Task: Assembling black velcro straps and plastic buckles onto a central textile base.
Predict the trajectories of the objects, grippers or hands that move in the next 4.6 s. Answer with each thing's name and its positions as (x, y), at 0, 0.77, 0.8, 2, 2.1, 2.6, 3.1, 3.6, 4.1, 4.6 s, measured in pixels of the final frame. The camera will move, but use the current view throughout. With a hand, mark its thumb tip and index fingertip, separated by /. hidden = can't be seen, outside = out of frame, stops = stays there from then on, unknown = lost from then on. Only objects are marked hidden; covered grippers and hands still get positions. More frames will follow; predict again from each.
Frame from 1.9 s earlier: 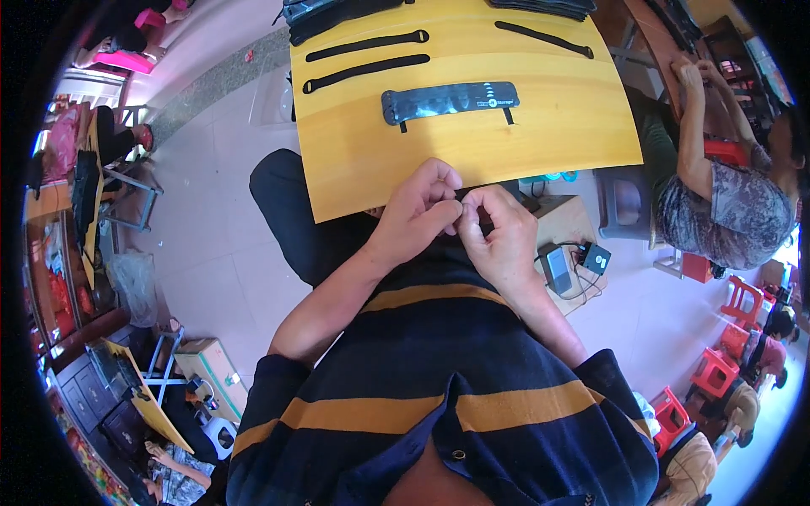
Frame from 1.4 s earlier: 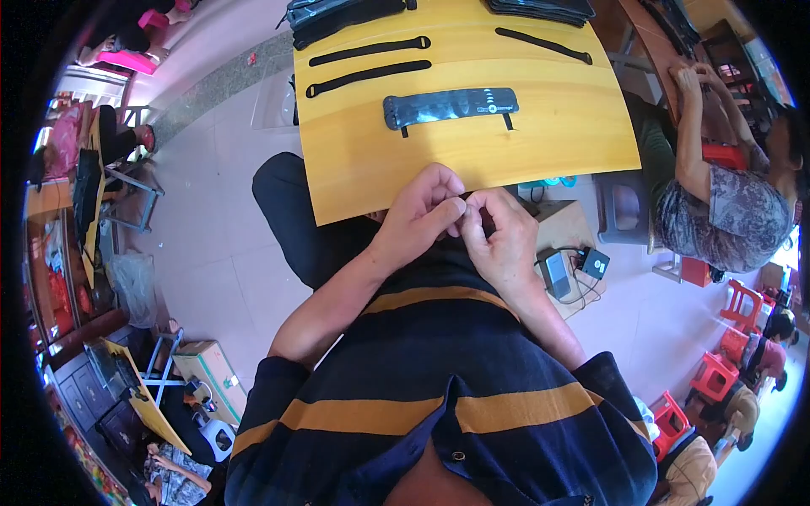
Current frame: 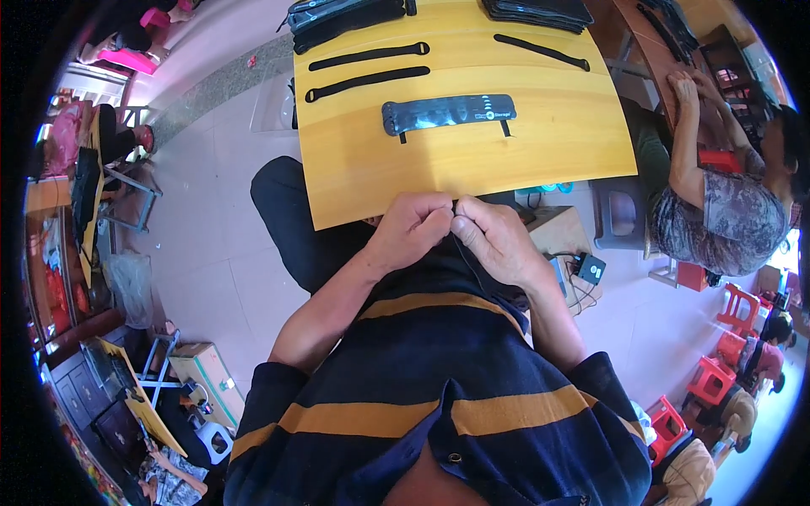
black velcro strap with buckle: (456, 228) (452, 224) (452, 224) (469, 199) (469, 200) (461, 212) (464, 208) (467, 245) (467, 211) (475, 197)
black velcro strap with buckle: (458, 243) (457, 235) (458, 235) (467, 199) (466, 201) (456, 213) (458, 209) (470, 219) (467, 212) (473, 197)
left hand: (446, 215)/(435, 232) (442, 204)/(437, 228) (446, 205)/(439, 227) (465, 207)/(460, 221) (462, 210)/(458, 221) (451, 222)/(438, 228) (455, 217)/(442, 226) (467, 220)/(461, 234) (462, 215)/(452, 226) (475, 204)/(468, 224)
right hand: (452, 225)/(466, 226) (459, 206)/(465, 223) (462, 205)/(468, 221) (477, 204)/(484, 205) (477, 202)/(482, 203) (471, 220)/(476, 218) (466, 215)/(476, 220) (481, 200)/(484, 220) (469, 201)/(479, 214) (485, 190)/(479, 207)

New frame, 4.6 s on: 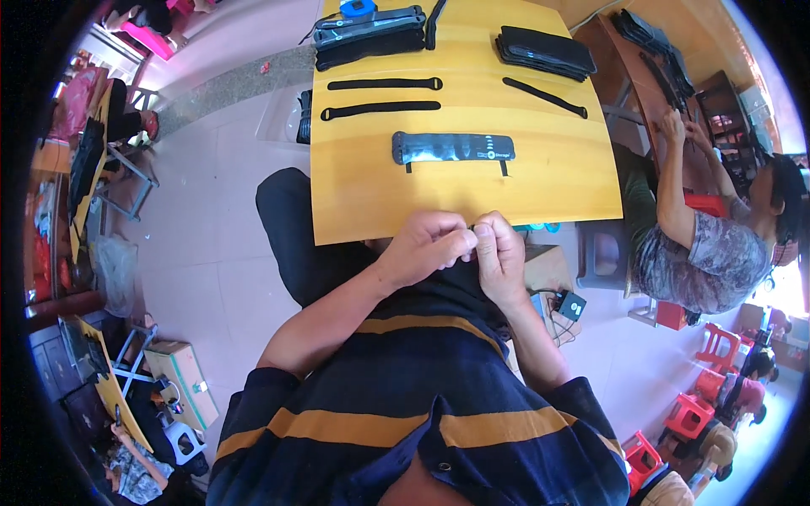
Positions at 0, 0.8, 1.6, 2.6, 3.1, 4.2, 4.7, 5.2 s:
black velcro strap with buckle: (471, 230) (238, 213) (208, 251) (361, 239) (444, 214) (466, 174) (456, 169) (454, 170)
black velcro strap with buckle: (473, 230) (621, 220) (564, 149) stops
left hand: (471, 237)/(462, 255) (195, 224)/(202, 235) (159, 253)/(171, 263) (474, 250)/(437, 261) (423, 238)/(398, 219) (389, 178)/(391, 184) (389, 170)/(384, 180) (389, 173)/(384, 182)
right hand: (481, 224)/(474, 240) (669, 235)/(659, 243) (617, 153)/(605, 162) (431, 251)/(431, 217) (470, 211)/(462, 204) (521, 174)/(516, 183) (515, 168)/(515, 179) (515, 168)/(515, 178)

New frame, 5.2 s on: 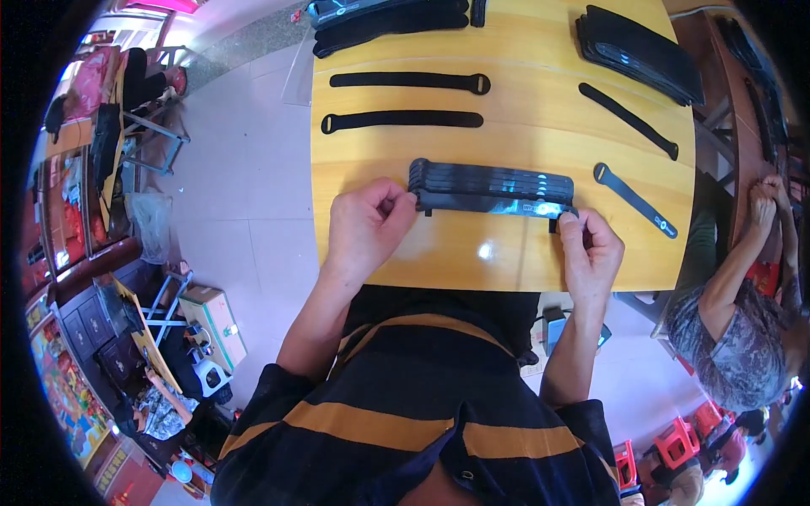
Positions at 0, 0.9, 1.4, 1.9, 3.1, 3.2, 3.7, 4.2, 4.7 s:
left hand: (408, 198)/(402, 208) (408, 196)/(401, 206) (408, 192)/(399, 203) (411, 188)/(400, 195) (463, 149)/(456, 145) (464, 149)/(457, 145) (441, 150)/(433, 148) (432, 145)/(428, 145) (437, 144)/(429, 144)
right hand: (568, 213)/(565, 224) (563, 210)/(563, 223) (561, 210)/(563, 222) (564, 206)/(566, 218) (543, 140)/(541, 98) (560, 139)/(563, 101) (556, 137)/(574, 105) (582, 137)/(591, 95) (481, 106)/(511, 70)

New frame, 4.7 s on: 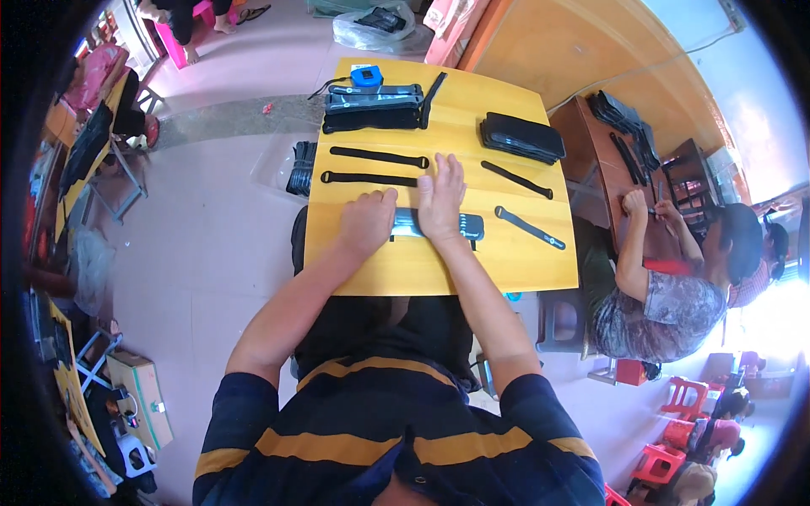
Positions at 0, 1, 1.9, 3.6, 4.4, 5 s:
black velcro strap with buckle: (530, 229) (526, 229) (437, 259) (430, 239) stops
left hand: (391, 205)/(385, 206) (383, 197)/(379, 193) (389, 252)/(388, 251) (372, 240)/(368, 250) stops
right hand: (422, 177)/(440, 156) (506, 224)/(512, 220) (481, 267)/(481, 263) (479, 246)/(478, 246) stops

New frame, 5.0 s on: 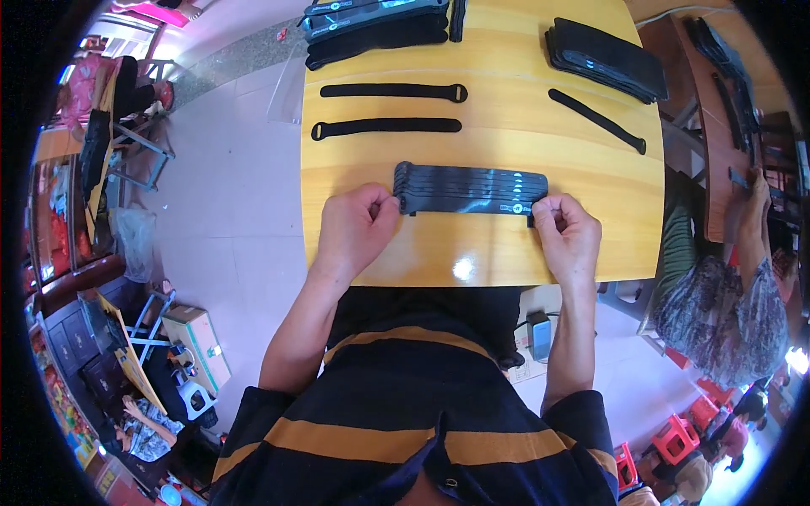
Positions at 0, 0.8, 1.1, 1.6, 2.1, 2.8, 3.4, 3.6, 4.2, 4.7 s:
black velcro strap with buckle: (471, 205) (469, 205) (470, 205) (471, 204) (472, 204) (451, 236) stops
left hand: (393, 200)/(387, 212) (395, 201)/(388, 211) (397, 200)/(389, 209) (394, 198)/(389, 204) (396, 197)/(390, 203) (446, 147)/(451, 138) (485, 156)/(490, 137) (481, 153)/(487, 134) (521, 145)/(529, 111) (430, 142)/(441, 112)
right hand: (539, 205)/(541, 210) (539, 204)/(543, 209) (541, 204)/(544, 210) (538, 203)/(543, 209) (538, 199)/(546, 208) (493, 137)/(514, 98) (516, 136)/(524, 107) (530, 135)/(538, 110) (535, 135)/(544, 110) (540, 132)/(546, 112)

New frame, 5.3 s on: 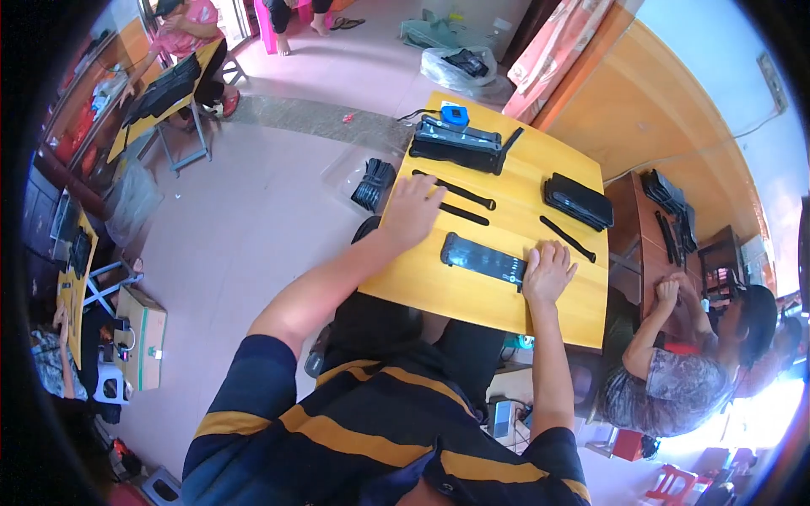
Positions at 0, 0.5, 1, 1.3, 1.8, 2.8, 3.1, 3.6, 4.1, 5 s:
black velcro strap with buckle: (451, 210) (445, 217) (483, 247) (457, 282) (457, 287) (486, 277) stops
left hand: (436, 211)/(443, 191) (423, 218)/(421, 214) (447, 245)/(444, 247) (444, 273)/(441, 270) (434, 276)/(435, 278) (426, 256)/(420, 264) (412, 257)/(408, 264) (425, 269)/(422, 271) (431, 261)/(425, 265) (432, 265)/(424, 271)
right hand: (533, 250)/(543, 243) (522, 274)/(532, 261) (488, 268)/(509, 241) (484, 285)/(497, 260) (478, 293)/(480, 295) (514, 287)/(512, 283) (512, 280)/(512, 276) (529, 287)/(525, 285) (527, 285)/(523, 285) (526, 291)/(523, 290)

